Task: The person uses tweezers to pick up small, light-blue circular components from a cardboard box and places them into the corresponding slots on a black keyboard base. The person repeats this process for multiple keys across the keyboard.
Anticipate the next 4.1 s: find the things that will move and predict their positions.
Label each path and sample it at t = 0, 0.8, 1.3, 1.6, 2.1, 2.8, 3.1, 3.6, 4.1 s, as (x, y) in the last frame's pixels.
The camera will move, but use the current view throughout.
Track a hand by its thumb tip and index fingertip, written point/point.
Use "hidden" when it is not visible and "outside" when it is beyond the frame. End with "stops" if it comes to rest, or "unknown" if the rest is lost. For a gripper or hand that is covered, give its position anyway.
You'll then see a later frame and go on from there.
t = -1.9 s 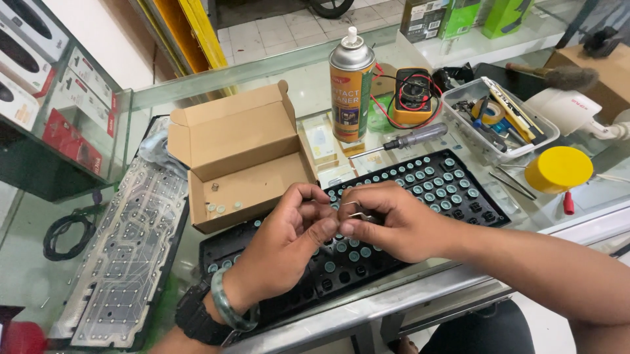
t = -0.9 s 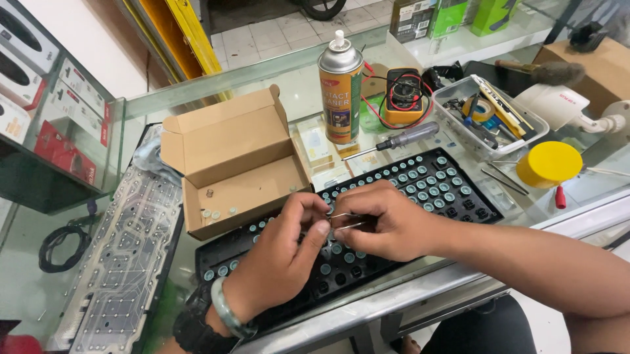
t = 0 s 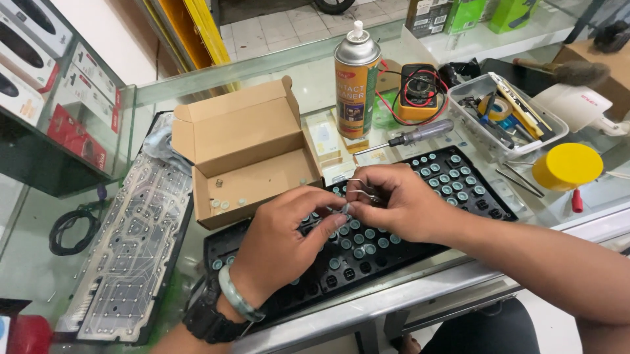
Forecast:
metal tweezers: (360, 194) (345, 188) stops
light-blue rubber dome: (345, 208) (329, 194) stops
left hand: (343, 217)/(342, 205) (326, 203)/(330, 188) (328, 205)/(329, 189) (328, 205)/(330, 190) (329, 205)/(332, 191) (327, 204)/(332, 188) (326, 204)/(331, 187) (324, 201)/(326, 182) (323, 202)/(323, 182)
right hand: (347, 208)/(353, 207) (350, 198)/(347, 184) (348, 201)/(344, 191) stops

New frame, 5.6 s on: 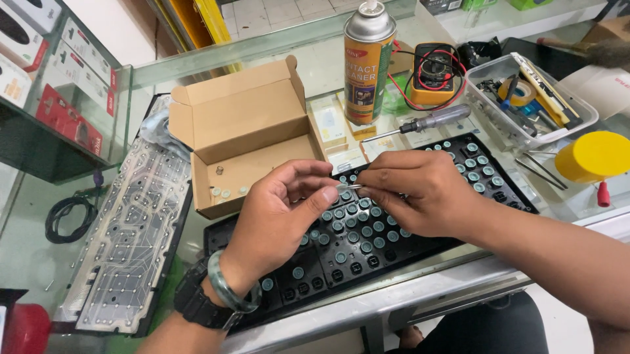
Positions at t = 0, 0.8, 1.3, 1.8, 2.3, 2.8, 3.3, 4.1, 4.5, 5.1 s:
metal tweezers: (354, 187) (355, 187) (356, 184) (356, 184) (356, 184) (357, 185) (359, 183) (439, 221) (434, 225) (432, 228)
light-blue rubber dome: (340, 188) (340, 187) (342, 185) (342, 184) (342, 185) (343, 186) (344, 184) (425, 220) (420, 225) (418, 226)
left hand: (333, 192)/(331, 171) (330, 190)/(327, 172) (332, 189)/(327, 171) (333, 189)/(327, 171) (332, 190)/(327, 171) (333, 190)/(328, 171) (334, 191)/(330, 174) (260, 166)/(255, 153) (260, 167)/(259, 155) (263, 168)/(260, 157)
right hand: (361, 190)/(357, 188) (360, 189)/(356, 187) (359, 189)/(357, 185) (360, 190)/(356, 183) (361, 189)/(357, 182) (361, 190)/(357, 183) (364, 187)/(360, 182) (445, 231)/(444, 227) (442, 234)/(435, 227) (441, 238)/(438, 232)

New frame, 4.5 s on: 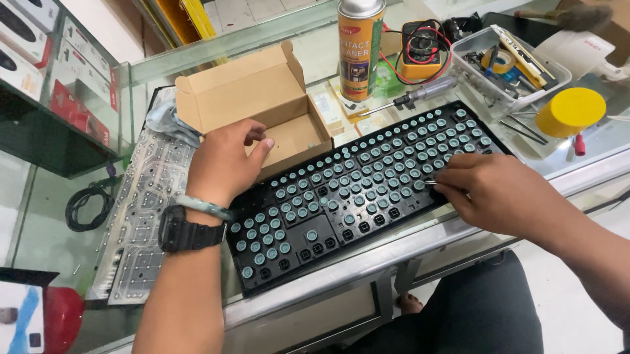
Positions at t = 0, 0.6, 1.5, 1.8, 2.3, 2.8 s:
metal tweezers: (431, 182) (430, 185) (437, 192) (433, 196) (426, 200) (425, 195)

